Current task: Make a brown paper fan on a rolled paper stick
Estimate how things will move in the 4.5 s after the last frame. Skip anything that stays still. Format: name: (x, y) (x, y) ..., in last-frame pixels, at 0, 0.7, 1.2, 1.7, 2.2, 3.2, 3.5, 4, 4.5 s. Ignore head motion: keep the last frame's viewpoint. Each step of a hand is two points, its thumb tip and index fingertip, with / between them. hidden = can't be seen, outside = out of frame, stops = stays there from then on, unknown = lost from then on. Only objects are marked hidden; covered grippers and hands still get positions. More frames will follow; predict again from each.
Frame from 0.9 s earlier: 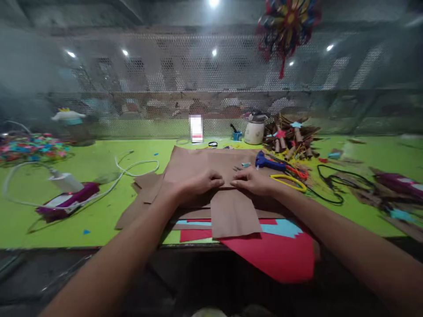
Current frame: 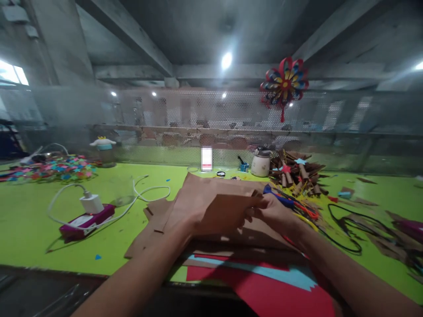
small pleated brown paper: (228, 212) (239, 250) (241, 250) (241, 245) (243, 243) (244, 239) (243, 236) (248, 248) (245, 243)
large brown paper sheet: (211, 198) (203, 200) (203, 196) (203, 193) (209, 198) (209, 198) (208, 198) (206, 194) (206, 196)
right hand: (248, 214)/(249, 220) (236, 221)/(239, 227) (242, 226)/(240, 226) (242, 224)/(240, 225) (247, 223)/(245, 225) (258, 229)/(252, 230) (258, 229)/(252, 230) (252, 222)/(247, 225) (249, 210)/(243, 214)

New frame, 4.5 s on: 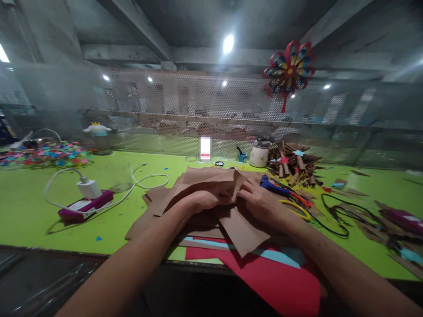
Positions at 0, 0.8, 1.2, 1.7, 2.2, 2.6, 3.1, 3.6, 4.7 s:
small pleated brown paper: (241, 228) (243, 231) (242, 232) (240, 230) (243, 231) (231, 215) (235, 230) (238, 230) (240, 226)
left hand: (237, 202)/(234, 208) (238, 209)/(238, 210) (235, 211)/(235, 213) (233, 207)/(231, 210) (238, 206)/(235, 208) unknown
right hand: (245, 198)/(239, 201) (241, 205)/(246, 210) (242, 205)/(250, 210) (244, 205)/(250, 213) (251, 210)/(237, 194) (247, 202)/(244, 203) (236, 209)/(237, 212) (240, 211)/(238, 212) (250, 213)/(248, 214)

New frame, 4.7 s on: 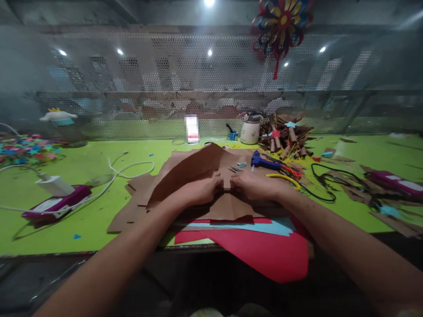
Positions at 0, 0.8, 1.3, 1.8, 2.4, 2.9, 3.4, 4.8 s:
small pleated brown paper: (230, 205) (231, 203) (230, 207) (221, 205) (223, 203) (227, 199) (230, 205) (219, 197)
large brown paper sheet: (192, 168) (192, 168) (190, 170) (185, 162) stops
left hand: (219, 191)/(221, 191) (218, 190)/(216, 193) (216, 190)/(215, 193) (219, 179)/(209, 191) (224, 182)/(225, 187) (222, 182)/(222, 188) (223, 186)/(220, 192) (220, 171)/(224, 174)
right hand: (239, 192)/(238, 193) (243, 192)/(240, 194) (240, 191)/(237, 192) (235, 182)/(231, 186) (227, 180)/(227, 186) (229, 177)/(240, 186) (228, 185)/(229, 188) (234, 182)/(229, 183)

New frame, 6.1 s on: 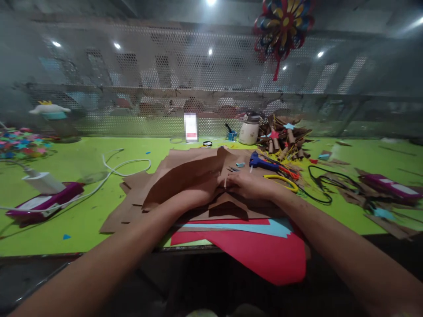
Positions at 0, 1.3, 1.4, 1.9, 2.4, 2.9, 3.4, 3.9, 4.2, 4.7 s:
small pleated brown paper: (228, 205) (227, 204) (228, 205) (217, 202) (218, 203) (224, 205) (222, 204) (221, 205) (225, 205) (223, 199)
large brown paper sheet: (191, 173) (193, 172) (191, 170) (189, 164) (189, 169) (188, 167) (188, 167) (188, 167) (190, 162) (189, 160)
left hand: (226, 187)/(224, 189) (214, 190)/(222, 190) (216, 189)/(222, 191) (220, 181)/(211, 191) (220, 185)/(216, 190) (225, 189)/(225, 191) (221, 189)/(220, 193) (223, 189)/(220, 192) (222, 189)/(219, 192) (218, 180)/(214, 185)
right hand: (231, 190)/(226, 191) (241, 191)/(236, 191) (240, 190)/(236, 191) (229, 181)/(227, 184) (230, 186)/(223, 180) (227, 186)/(230, 192) (228, 190)/(224, 191) (227, 189)/(227, 194) (226, 187)/(230, 193) (234, 171)/(233, 179)

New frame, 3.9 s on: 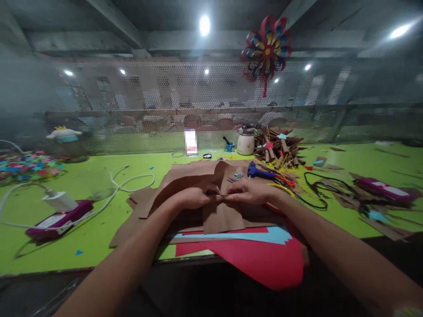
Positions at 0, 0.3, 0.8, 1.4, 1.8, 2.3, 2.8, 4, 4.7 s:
small pleated brown paper: (222, 215) (226, 215) (224, 209) (219, 201) (222, 217) (221, 215) (224, 214) (228, 212) (224, 211)
left hand: (223, 200)/(221, 203) (222, 200)/(220, 203) (218, 192)/(215, 196) (222, 203)/(226, 207) (221, 195)/(221, 193) (220, 204)/(216, 203) (221, 203)/(220, 203) (216, 203)/(219, 205) (214, 203)/(215, 200)
right hand: (227, 200)/(228, 204) (226, 198)/(231, 203) (232, 182)/(232, 190) (233, 195)/(225, 191) (221, 201)/(223, 205) (222, 202)/(220, 205) (226, 203)/(224, 206) (242, 204)/(239, 206) (235, 204)/(230, 205)

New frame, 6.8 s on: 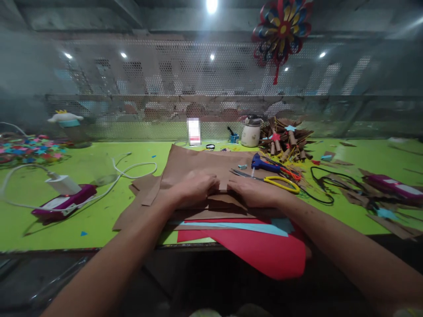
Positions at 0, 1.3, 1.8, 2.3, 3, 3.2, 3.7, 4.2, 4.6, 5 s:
small pleated brown paper: (225, 200) (223, 195) (227, 196) (225, 198) (230, 197) (230, 195) (239, 199) (225, 193) (231, 205) (232, 204)
left hand: (209, 193)/(214, 194) (222, 183)/(220, 190) (223, 186)/(222, 192) (224, 189)/(226, 192) (222, 189)/(217, 194) (221, 187)/(217, 192) (223, 190)/(220, 196) unknown
right hand: (237, 197)/(232, 196) (228, 173)/(232, 186) (228, 178)/(232, 184) (228, 183)/(228, 186) (232, 179)/(237, 185) (235, 174)/(240, 179) (241, 189)/(225, 174) (236, 190)/(228, 188) (227, 189)/(233, 192) (227, 193)/(229, 194)

